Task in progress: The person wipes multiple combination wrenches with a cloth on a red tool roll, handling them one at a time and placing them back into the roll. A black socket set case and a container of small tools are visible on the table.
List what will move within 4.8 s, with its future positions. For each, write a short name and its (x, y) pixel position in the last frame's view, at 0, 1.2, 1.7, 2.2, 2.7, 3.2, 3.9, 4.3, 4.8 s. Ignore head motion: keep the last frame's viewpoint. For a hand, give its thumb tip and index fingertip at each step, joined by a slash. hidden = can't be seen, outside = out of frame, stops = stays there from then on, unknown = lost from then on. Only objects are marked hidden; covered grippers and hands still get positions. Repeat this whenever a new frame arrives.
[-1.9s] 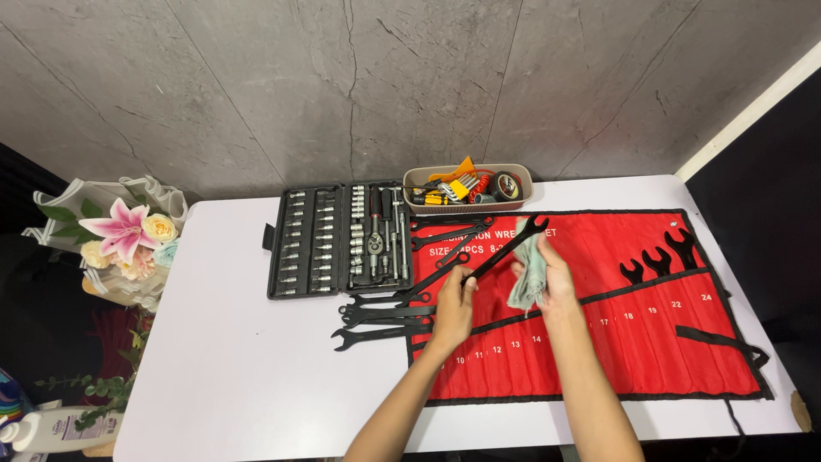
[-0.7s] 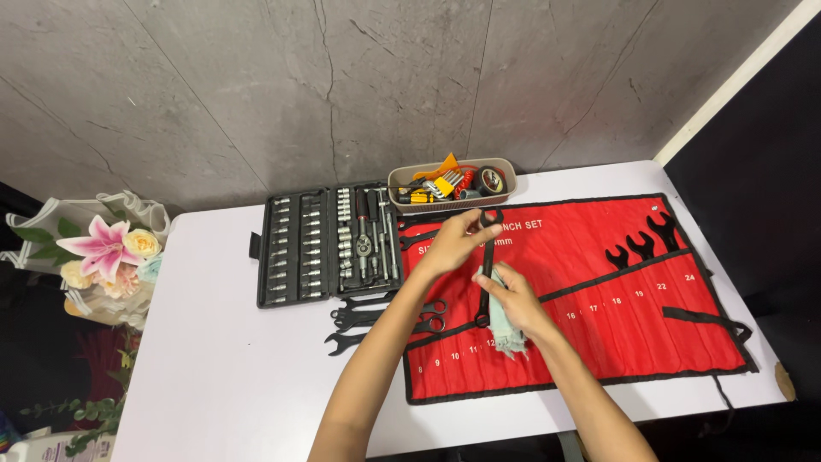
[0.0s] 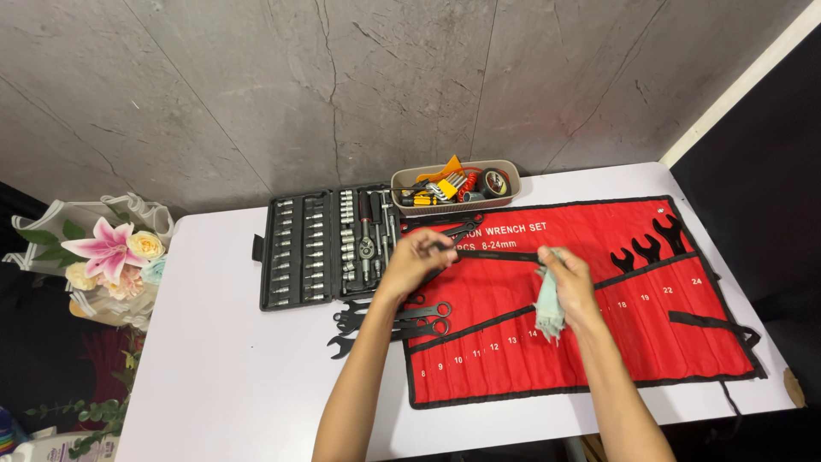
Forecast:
pale green cloth: (549, 304) (493, 256) (488, 263) (489, 265) (516, 239) (500, 244) (522, 269) (455, 255) (480, 258)
black combination wrench: (493, 254) (502, 250) (492, 252) (493, 256) (492, 260) (484, 252) (471, 240) (458, 234) (448, 233)
left hand: (452, 255)/(450, 246) (463, 276)/(471, 265) (463, 270)/(467, 272) (462, 275)/(464, 278) (464, 281)/(468, 282) (459, 265)/(458, 263) (436, 260)/(437, 255) (434, 258)/(434, 258) (424, 252)/(426, 251)
right hand: (544, 250)/(537, 256) (505, 271)/(498, 253) (498, 274)/(488, 261) (498, 275)/(488, 260) (520, 254)/(514, 241) (507, 259)/(499, 244) (523, 249)/(522, 233) (461, 268)/(456, 249) (482, 245)/(487, 224)

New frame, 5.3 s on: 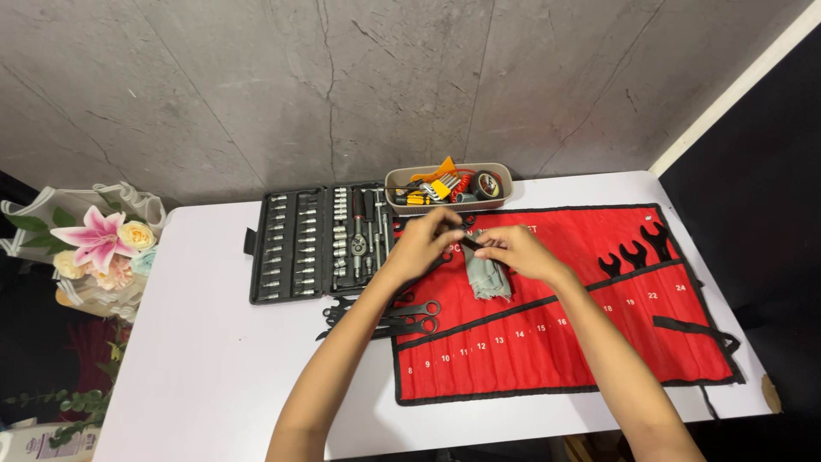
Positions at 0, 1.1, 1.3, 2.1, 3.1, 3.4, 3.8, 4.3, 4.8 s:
pale green cloth: (486, 275) (486, 275) (486, 275) (486, 275) (486, 275) (484, 262) (470, 250) (505, 238) (431, 311)
black combination wrench: (470, 243) (584, 214) (585, 220) (554, 261) (547, 286) stops
smaller black combination wrench: (423, 274) (423, 274) (423, 274) (423, 274) (423, 274) (423, 274) (427, 270) (467, 255) (463, 268)
left hand: (458, 233)/(455, 224) (568, 247)/(569, 240) (577, 250)/(576, 246) (538, 266)/(539, 256) (531, 305)/(537, 275) (479, 280)/(481, 264) (412, 288)/(417, 272) (455, 264)/(456, 257) (385, 340)/(378, 328)
right hand: (477, 254)/(475, 250) (591, 174)/(591, 164) (587, 180)/(585, 169) (550, 221)/(546, 215) (568, 275)/(546, 268) (491, 261)/(491, 241) (467, 272)/(468, 247) (503, 253)/(504, 233) (439, 329)/(431, 282)

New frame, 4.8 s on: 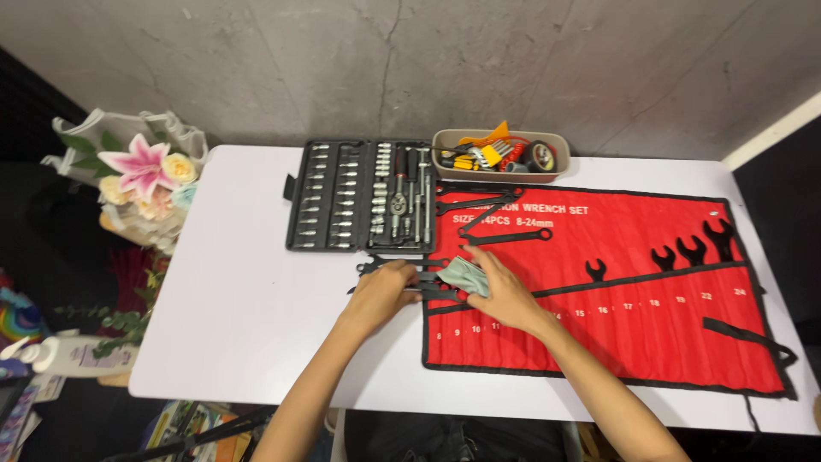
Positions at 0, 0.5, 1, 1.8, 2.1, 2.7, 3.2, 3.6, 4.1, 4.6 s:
pale green cloth: (464, 276) (493, 258) (505, 221) (543, 199) (540, 203) (511, 222) (528, 256) (539, 253) (551, 243) (527, 248)
larger black combination wrench: (423, 294) (431, 287) (504, 224) (513, 216) (507, 218) (500, 221) (509, 215) (510, 218) (513, 217) (512, 206)
left hand: (415, 298)/(409, 285) (414, 291)/(408, 285) (495, 243)/(487, 228) (497, 231)/(489, 222) (493, 235)/(484, 225) (489, 237)/(482, 225) (495, 237)/(486, 227) (496, 240)/(488, 230) (497, 241)/(490, 230) (497, 235)/(490, 222)
right hand: (472, 296)/(470, 247) (488, 268)/(496, 243) (518, 243)/(513, 213) (543, 225)/(543, 199) (541, 228)/(540, 203) (524, 238)/(517, 210) (529, 235)/(521, 223) (545, 223)/(532, 219) (558, 214)/(546, 205) (525, 218)/(514, 214)

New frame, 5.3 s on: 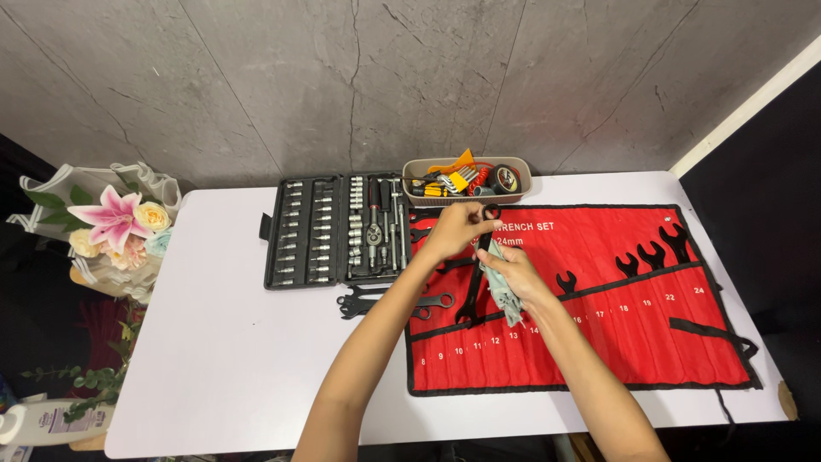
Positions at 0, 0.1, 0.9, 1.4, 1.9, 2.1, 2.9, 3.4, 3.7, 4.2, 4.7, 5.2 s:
pale green cloth: (502, 289) (502, 288) (549, 282) (533, 238) (526, 227) (471, 255) (523, 228) (504, 234) (484, 255) (484, 264) (495, 259) (489, 253)
larger black combination wrench: (478, 267) (480, 267) (484, 253) (477, 245) (481, 245) (483, 243) (481, 248) (472, 247) (484, 248) (486, 255) (479, 262) (473, 256)
left hand: (498, 222)/(483, 227) (506, 218)/(484, 225) (447, 238)/(442, 243) (439, 246)/(435, 255) (444, 251)/(445, 259) (447, 249)/(448, 252) (444, 267)/(449, 255) (439, 257)/(440, 267) (447, 262)/(455, 278) (461, 268)/(453, 297) (457, 269)/(447, 299) (450, 267)/(442, 297)
right hand: (483, 250)/(480, 259) (481, 253)/(477, 260) (527, 253)/(526, 261) (535, 249)/(537, 230) (522, 245)/(517, 222) (486, 270)/(473, 249) (532, 244)/(525, 218) (508, 252)/(500, 228) (491, 269)/(481, 246) (494, 276)/(477, 256) (502, 276)/(486, 252) (497, 271)/(487, 244)

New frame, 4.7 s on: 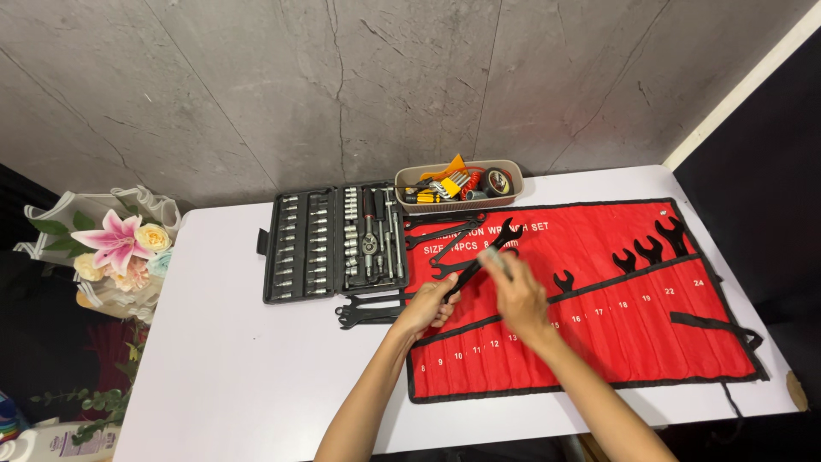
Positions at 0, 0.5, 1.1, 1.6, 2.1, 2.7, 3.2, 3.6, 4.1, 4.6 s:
pale green cloth: (493, 261) (486, 255) (511, 261) (507, 270) (508, 267) (484, 261) (508, 295) (515, 304) (520, 341) (560, 292)
larger black combination wrench: (477, 264) (471, 259) (489, 258) (489, 255) (487, 255) (478, 256) (489, 251) (490, 262) (475, 259) (493, 250)
left hand: (455, 272)/(447, 302) (449, 270)/(442, 300) (464, 281)/(459, 312) (465, 282)/(459, 312) (464, 280)/(460, 311) (454, 272)/(455, 302) (468, 274)/(467, 306) (466, 260)/(464, 274) (477, 205)/(474, 213) (450, 249)/(448, 247)
right hand: (500, 277)/(483, 254) (495, 272)/(484, 246) (521, 238)/(520, 216) (518, 236)/(517, 220) (515, 242)/(516, 216) (494, 280)/(480, 256) (497, 257)/(486, 250) (489, 264)/(479, 265) (476, 311)/(482, 311) (543, 243)/(539, 251)

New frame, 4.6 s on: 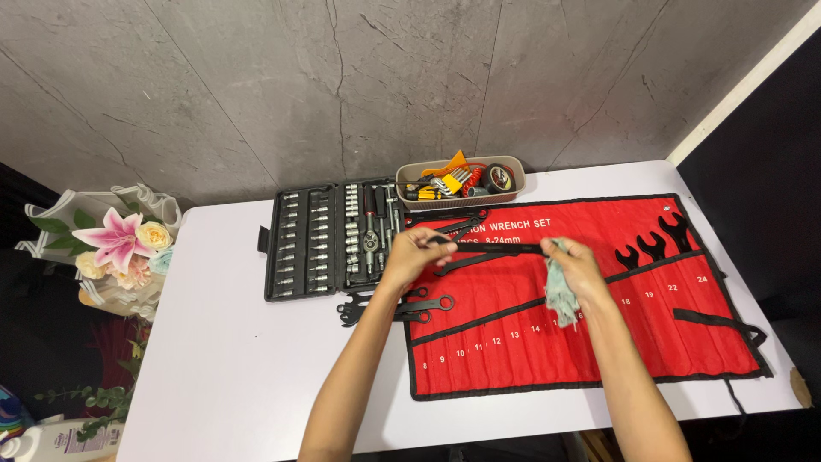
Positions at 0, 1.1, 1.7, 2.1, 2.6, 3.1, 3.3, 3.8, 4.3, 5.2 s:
pale green cloth: (561, 290) (541, 224) (525, 233) (478, 252) (463, 259) (487, 246) (472, 255) (485, 255) (490, 267) (490, 267)
larger black combination wrench: (494, 248) (485, 247) (489, 251) (496, 242) (482, 239) (479, 240) (473, 237) (464, 231) (459, 256) (596, 224)
left hand: (451, 247)/(449, 244) (451, 258)/(454, 257) (449, 270)/(456, 260) (453, 257)/(455, 254) (443, 256)/(446, 254) (441, 257)/(444, 256) (438, 255)/(441, 253) (428, 249)/(430, 247) (445, 251)/(448, 245) (597, 239)/(586, 230)
right hand: (544, 241)/(540, 249) (538, 243)/(532, 219) (528, 250)/(514, 228) (492, 272)/(479, 248) (481, 281)/(461, 256) (495, 269)/(482, 244) (481, 276)/(465, 253) (487, 247)/(489, 234) (470, 259)/(466, 248) (609, 195)/(606, 193)

